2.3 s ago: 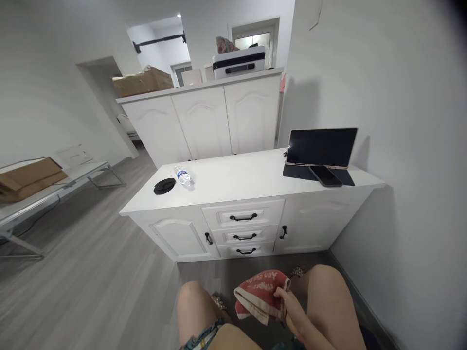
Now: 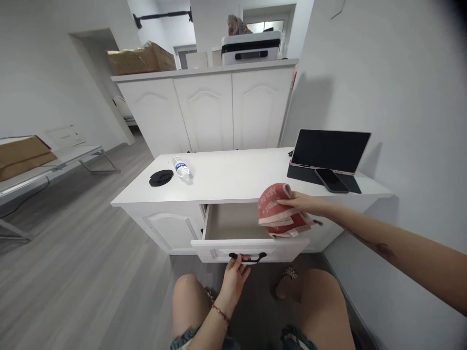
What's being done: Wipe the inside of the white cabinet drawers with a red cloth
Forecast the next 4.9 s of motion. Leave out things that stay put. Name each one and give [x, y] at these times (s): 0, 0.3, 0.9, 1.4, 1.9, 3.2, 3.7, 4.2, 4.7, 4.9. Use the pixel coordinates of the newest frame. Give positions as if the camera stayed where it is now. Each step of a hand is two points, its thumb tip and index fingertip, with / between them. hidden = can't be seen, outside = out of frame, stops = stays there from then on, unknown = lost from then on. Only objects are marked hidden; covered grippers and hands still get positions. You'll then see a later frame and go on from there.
red and cream cloth: [281, 212] [250, 207] [222, 237] [222, 215] [250, 212] [236, 232] [309, 253] [234, 247] [228, 258] [239, 257]
white drawer with black handle: [248, 248] [249, 256] [248, 265] [247, 264] [248, 264] [248, 265] [249, 251] [251, 248] stops
left hand: [241, 255]/[240, 259] [241, 262]/[241, 267] [240, 270]/[241, 276] [240, 269]/[242, 277] [240, 271]/[242, 276] [242, 270]/[243, 275] [241, 258]/[241, 262] [242, 263]/[241, 258] unknown
right hand: [276, 201]/[273, 199] [254, 215]/[248, 209] [232, 257]/[218, 249] [227, 222]/[219, 219] [255, 220]/[247, 216] [248, 232]/[246, 228] [303, 263]/[304, 256] [233, 265]/[225, 260] [242, 265]/[230, 257] [233, 276]/[229, 270]

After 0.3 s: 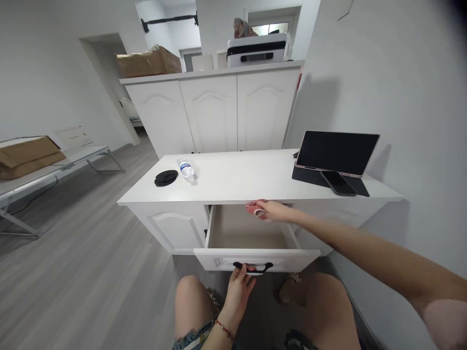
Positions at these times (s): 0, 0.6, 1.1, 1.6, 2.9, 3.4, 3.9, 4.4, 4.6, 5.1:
red and cream cloth: [255, 208] [226, 238] [226, 216] [254, 213] [241, 233] [315, 256] [239, 248] [233, 259] [244, 258] [289, 260]
left hand: [246, 263]/[245, 269] [244, 272]/[245, 278] [244, 271]/[246, 279] [244, 272]/[246, 278] [247, 271]/[247, 276] [246, 260]/[245, 264] [246, 265]/[245, 260] unknown
right hand: [259, 217]/[252, 210] [236, 259]/[222, 250] [231, 223]/[223, 220] [259, 222]/[251, 217] [254, 233]/[251, 229] [309, 266]/[310, 259] [237, 266]/[229, 260] [247, 266]/[235, 258] [237, 278]/[233, 271] [285, 269]/[283, 261]

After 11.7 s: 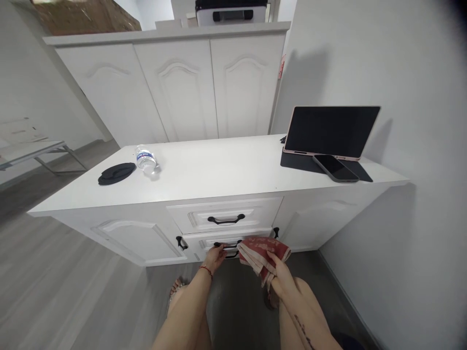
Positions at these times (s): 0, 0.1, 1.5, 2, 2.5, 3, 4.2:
red and cream cloth: [261, 256] [264, 256] [248, 265] [216, 268] [211, 251] [240, 240] [251, 255]
white drawer with black handle: [228, 241] [228, 245] [230, 299] [230, 303] [231, 304] [233, 305] [231, 284]
left hand: [224, 245]/[222, 243] [224, 249]/[223, 246] [229, 312]/[226, 300] [231, 317]/[225, 304] unknown
right hand: [266, 251]/[267, 249] [268, 251]/[270, 248] [240, 260]/[240, 255] [227, 289]/[214, 277] [218, 264]/[209, 249] [246, 246]/[239, 234] [267, 254]/[263, 242]

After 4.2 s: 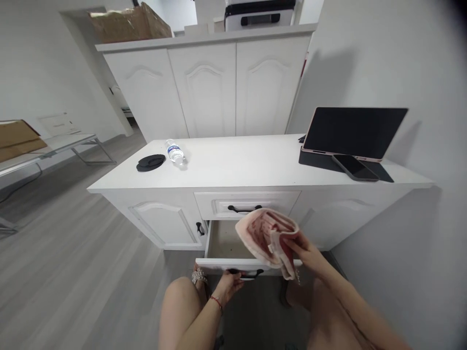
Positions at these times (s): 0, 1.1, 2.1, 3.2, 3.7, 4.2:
red and cream cloth: [268, 239] [258, 247] [228, 257] hidden hidden [233, 253]
white drawer with black handle: [245, 267] [245, 257] [248, 252] stops
left hand: [242, 274]/[238, 269] [242, 261]/[237, 265] [230, 262]/[231, 257] [237, 262]/[235, 260] [226, 263]/[229, 260] [208, 265]/[210, 264]
right hand: [284, 238]/[279, 229] [271, 255]/[262, 242] [229, 267]/[218, 266] unknown

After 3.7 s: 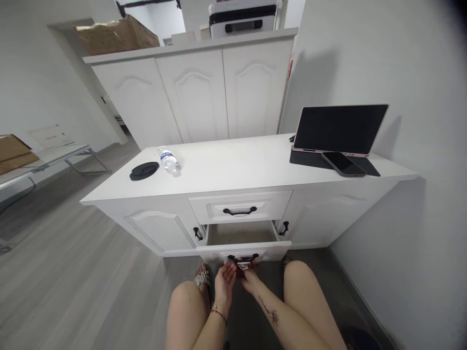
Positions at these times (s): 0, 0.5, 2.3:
white drawer with black handle: [243, 252] [243, 252] [241, 232]
left hand: [225, 267]/[227, 264] [207, 271]/[209, 270] [237, 236]/[229, 240]

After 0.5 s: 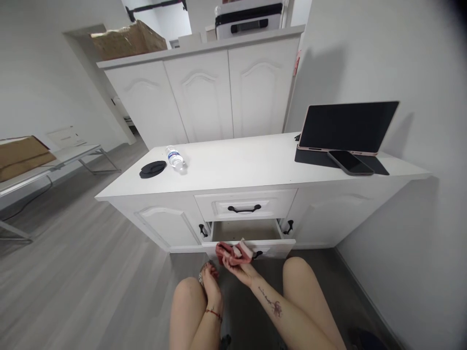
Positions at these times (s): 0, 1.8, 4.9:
white drawer with black handle: [250, 249] [245, 230] [247, 228]
left hand: [212, 266]/[214, 265] [241, 234]/[233, 237] [236, 223]/[234, 221]

